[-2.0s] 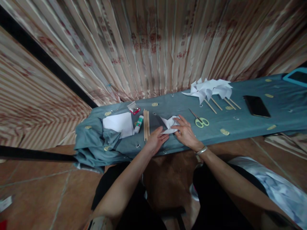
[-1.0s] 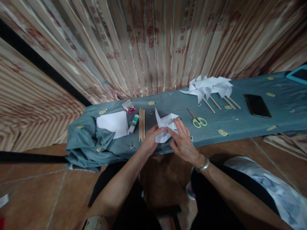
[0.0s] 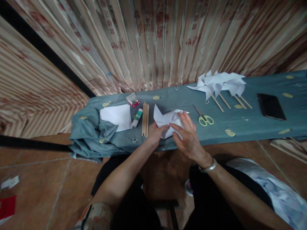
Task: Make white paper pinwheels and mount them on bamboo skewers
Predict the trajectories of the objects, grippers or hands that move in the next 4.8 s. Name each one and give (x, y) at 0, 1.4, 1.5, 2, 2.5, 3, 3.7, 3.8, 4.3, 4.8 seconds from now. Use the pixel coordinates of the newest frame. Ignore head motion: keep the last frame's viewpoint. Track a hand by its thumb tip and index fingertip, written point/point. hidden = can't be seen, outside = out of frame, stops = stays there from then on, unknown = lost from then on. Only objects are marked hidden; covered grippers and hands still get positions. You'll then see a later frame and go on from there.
white paper pinwheel head: (169, 123) (169, 123) (170, 123) (172, 120) (173, 118) (174, 116) (172, 117) stops
left hand: (172, 126)/(168, 123) (171, 125)/(168, 122) (172, 125)/(168, 122) (174, 124)/(170, 120) (176, 121)/(171, 118) (176, 119)/(171, 117) (174, 119)/(170, 117) (174, 120)/(170, 117) stops
right hand: (176, 132)/(169, 124) (168, 124)/(173, 116) (168, 124)/(173, 116) (171, 121)/(174, 115) (173, 119)/(176, 115) (173, 117)/(176, 116) (172, 118)/(175, 113) (172, 118)/(175, 114) (173, 120)/(175, 115) (172, 120)/(174, 116)

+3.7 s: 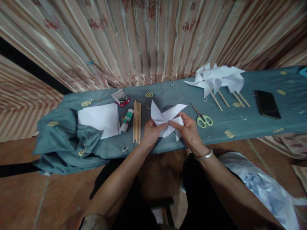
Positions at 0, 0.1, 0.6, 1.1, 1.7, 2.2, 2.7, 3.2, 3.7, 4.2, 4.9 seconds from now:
right hand: (168, 122)/(172, 116) (169, 122)/(171, 116) (170, 125)/(171, 117) (170, 126)/(171, 119) (169, 127)/(172, 118) (169, 125)/(173, 118) (169, 126)/(173, 118) (170, 125)/(173, 118) (171, 126)/(175, 117) (171, 127)/(174, 119) (180, 135)/(168, 124)

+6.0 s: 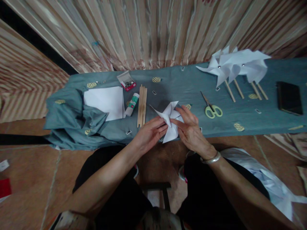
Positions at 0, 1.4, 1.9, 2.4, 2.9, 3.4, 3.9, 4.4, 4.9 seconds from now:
left hand: (165, 119)/(165, 119) (160, 133)/(169, 127) (162, 131)/(171, 124) stops
right hand: (179, 127)/(168, 121) (172, 128)/(162, 120) (178, 126)/(168, 121) (176, 127)/(166, 121) (178, 126)/(169, 121) (178, 127)/(168, 122) (177, 125)/(169, 120) (180, 124)/(175, 121) (179, 127)/(169, 122)

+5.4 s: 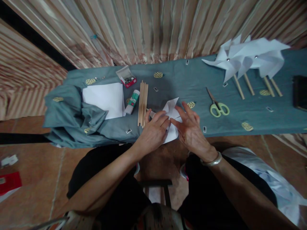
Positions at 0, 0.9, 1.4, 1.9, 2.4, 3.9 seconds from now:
left hand: (166, 129)/(172, 123) (165, 129)/(172, 124) (165, 129)/(171, 124) (165, 129)/(171, 125) (163, 130)/(173, 122) (116, 94)/(120, 93)
right hand: (177, 126)/(168, 121) (179, 123)/(169, 118) (179, 124)/(168, 118) (181, 124)/(168, 116) (185, 119)/(183, 106) (131, 79)/(130, 82)

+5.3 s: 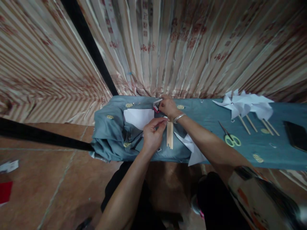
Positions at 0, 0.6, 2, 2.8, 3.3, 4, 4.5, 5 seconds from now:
small metal thumbtack: hidden hidden hidden hidden (178, 119) (198, 137) (203, 143) (216, 142)
left hand: (166, 122)/(168, 121) (169, 124)/(173, 122) (170, 125)/(174, 124) (171, 125)/(174, 123) (180, 122)/(177, 122) (202, 136)/(198, 140) (207, 141)/(202, 144) (208, 143)/(205, 146)

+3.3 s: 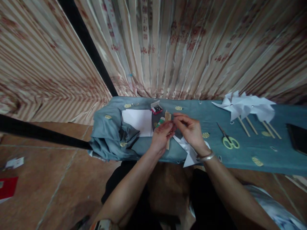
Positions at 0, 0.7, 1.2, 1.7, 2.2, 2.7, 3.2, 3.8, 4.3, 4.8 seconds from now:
white paper pinwheel head: (189, 150) (189, 150) (189, 150) (189, 150) (189, 150) (191, 148) (193, 143) (199, 142) (202, 143) (203, 145)
small metal thumbtack: (174, 120) (193, 139) (198, 144) (211, 144) (213, 150) (213, 152) (217, 152) (214, 153) stops
left hand: (175, 123)/(173, 123) (197, 138)/(193, 141) (201, 142)/(197, 145) (203, 145)/(200, 148) (186, 153)/(183, 149) (192, 153)/(189, 147) (204, 152)/(195, 143) (209, 149)/(202, 137) (211, 152)/(204, 139) (212, 153)/(205, 140)
right hand: (175, 120)/(172, 121) (195, 142)/(190, 138) (200, 145)/(198, 144) (214, 145)/(212, 147) (212, 152)/(211, 151) (213, 153)/(211, 152) (219, 153)/(218, 153) (218, 156)/(216, 157) stops

